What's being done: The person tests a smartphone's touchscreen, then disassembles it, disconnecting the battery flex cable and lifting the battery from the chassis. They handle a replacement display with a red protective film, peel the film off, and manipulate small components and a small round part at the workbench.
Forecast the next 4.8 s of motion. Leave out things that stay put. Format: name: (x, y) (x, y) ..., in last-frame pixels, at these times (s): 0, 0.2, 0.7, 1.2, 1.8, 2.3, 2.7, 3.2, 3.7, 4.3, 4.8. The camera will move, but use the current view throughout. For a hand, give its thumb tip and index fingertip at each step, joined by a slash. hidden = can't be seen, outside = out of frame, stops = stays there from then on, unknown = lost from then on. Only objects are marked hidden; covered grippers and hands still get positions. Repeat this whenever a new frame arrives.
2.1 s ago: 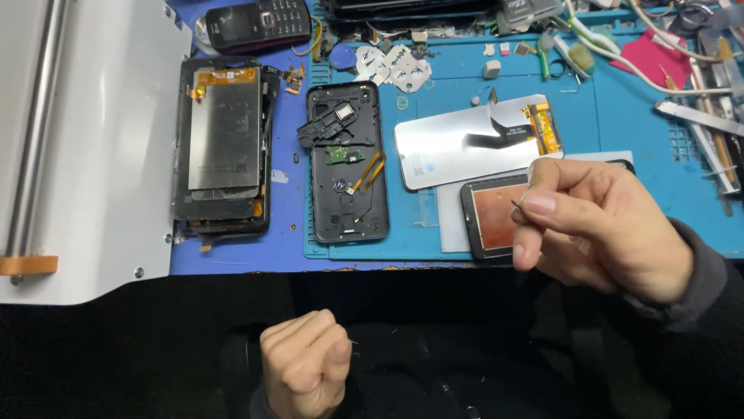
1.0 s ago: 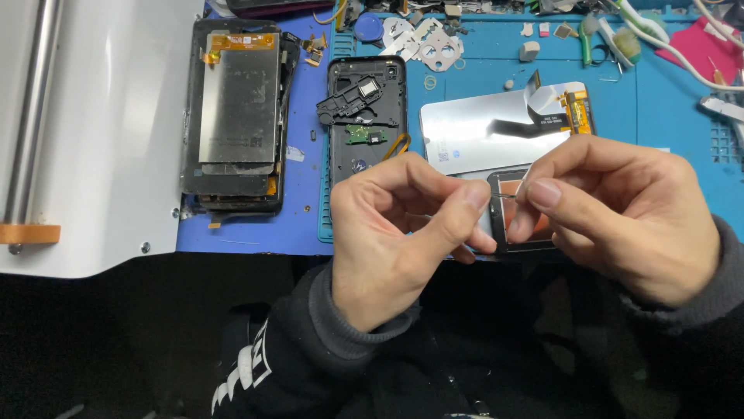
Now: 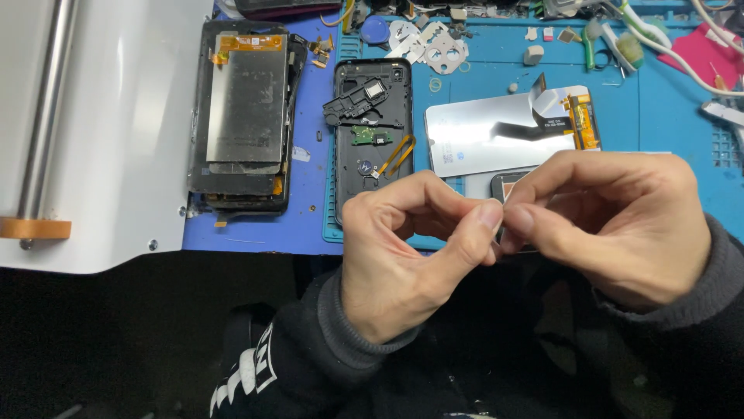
tiny thin black strip: (502, 207) (503, 207) (500, 208) (503, 204) (498, 193) (417, 200) (450, 195) (483, 208) (491, 214) (495, 223) (472, 211)
left hand: (494, 216)/(487, 224) (495, 215)/(485, 225) (492, 215)/(483, 226) (496, 212)/(484, 224) (481, 197)/(466, 210) (401, 178)/(386, 196) (427, 192)/(415, 208) (472, 216)/(456, 222) (484, 225)/(455, 235) (486, 235)/(456, 245) (452, 213)/(435, 224)
right hand: (528, 218)/(517, 215) (526, 222)/(515, 217) (528, 225)/(517, 216) (530, 219)/(517, 209) (543, 195)/(528, 192) (445, 329)/(463, 326) (514, 223)/(499, 186) (511, 208)/(504, 191) (509, 209)/(522, 199) (521, 221)/(523, 217) (523, 213)/(513, 209)

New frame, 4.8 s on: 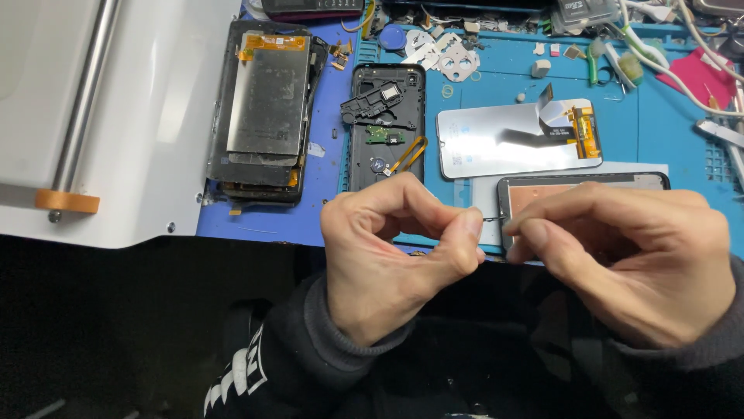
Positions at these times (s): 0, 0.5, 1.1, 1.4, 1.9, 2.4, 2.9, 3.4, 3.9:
tiny thin black strip: (493, 219) (496, 217) (487, 236) (458, 218) (497, 258) (504, 262) (527, 238) (531, 226) (531, 221)
left hand: (474, 221)/(456, 231) (490, 225)/(468, 234) (477, 239)/(449, 250) (440, 222)/(421, 238) (492, 261)/(467, 270) (495, 259)/(478, 269) (519, 235)/(501, 246) (532, 226)/(512, 238) (524, 224)/(508, 233)
right hand: (539, 225)/(528, 222) (525, 220)/(520, 202) (510, 227)/(522, 219) (450, 329)/(461, 323) (515, 263)/(506, 253) (536, 266)/(521, 264) (543, 248)/(529, 248) (540, 245)/(533, 239) (552, 235)/(548, 226)

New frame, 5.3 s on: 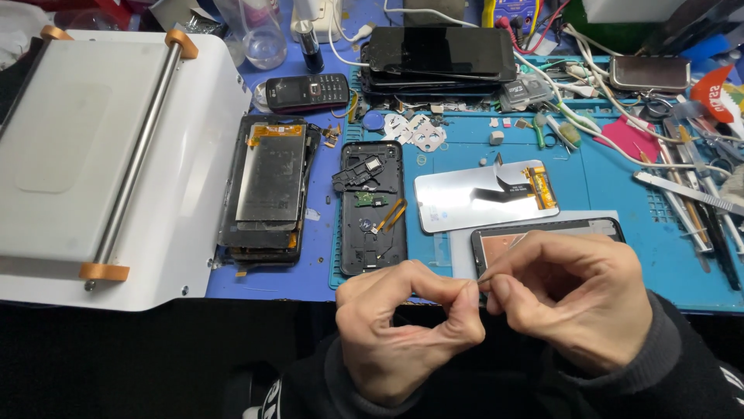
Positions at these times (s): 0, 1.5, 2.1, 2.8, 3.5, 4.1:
tiny thin black strip: (479, 282) (435, 250) (469, 265) (463, 265) (469, 276) (500, 261)
left hand: (479, 288)/(455, 293) (421, 244)/(409, 261) (459, 265)/(448, 277) (450, 263)/(436, 276) (453, 271)/(438, 287) (461, 261)/(460, 230)
right hand: (500, 287)/(497, 285) (478, 284)/(460, 266) (489, 273)/(484, 267) (503, 275)/(497, 274) (507, 281)/(497, 279) (525, 262)/(518, 267)

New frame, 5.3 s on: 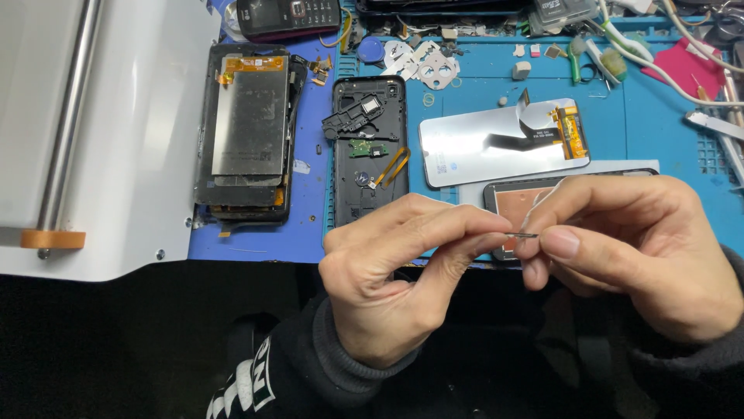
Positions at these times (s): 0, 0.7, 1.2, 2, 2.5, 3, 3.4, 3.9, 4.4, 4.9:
tiny thin black strip: (521, 235) (504, 250) (504, 245) (501, 233) (471, 219) (460, 240) hidden hidden hidden hidden
short white and green toothbrush head: (609, 63) (609, 63) (609, 63) (608, 49) (699, 38) (523, 233) (485, 233) (468, 235) (462, 234) (456, 231)
left hand: (488, 234)/(491, 222) (494, 255)/(488, 243) (489, 241)/(495, 233) (484, 226)/(490, 219) (444, 210)/(454, 206) (431, 229)/(448, 220) (435, 231)/(447, 217) (446, 245)/(455, 236) (440, 242)/(446, 235) (427, 236)/(433, 229)
right hand: (558, 237)/(540, 238) (523, 253)/(508, 262) (525, 253)/(511, 263) (617, 62)/(636, 44) (685, 50)/outside (558, 251)/(598, 239) (514, 258)/(539, 255) (501, 262)/(527, 252) (489, 258)/(517, 252) (487, 258)/(517, 253)

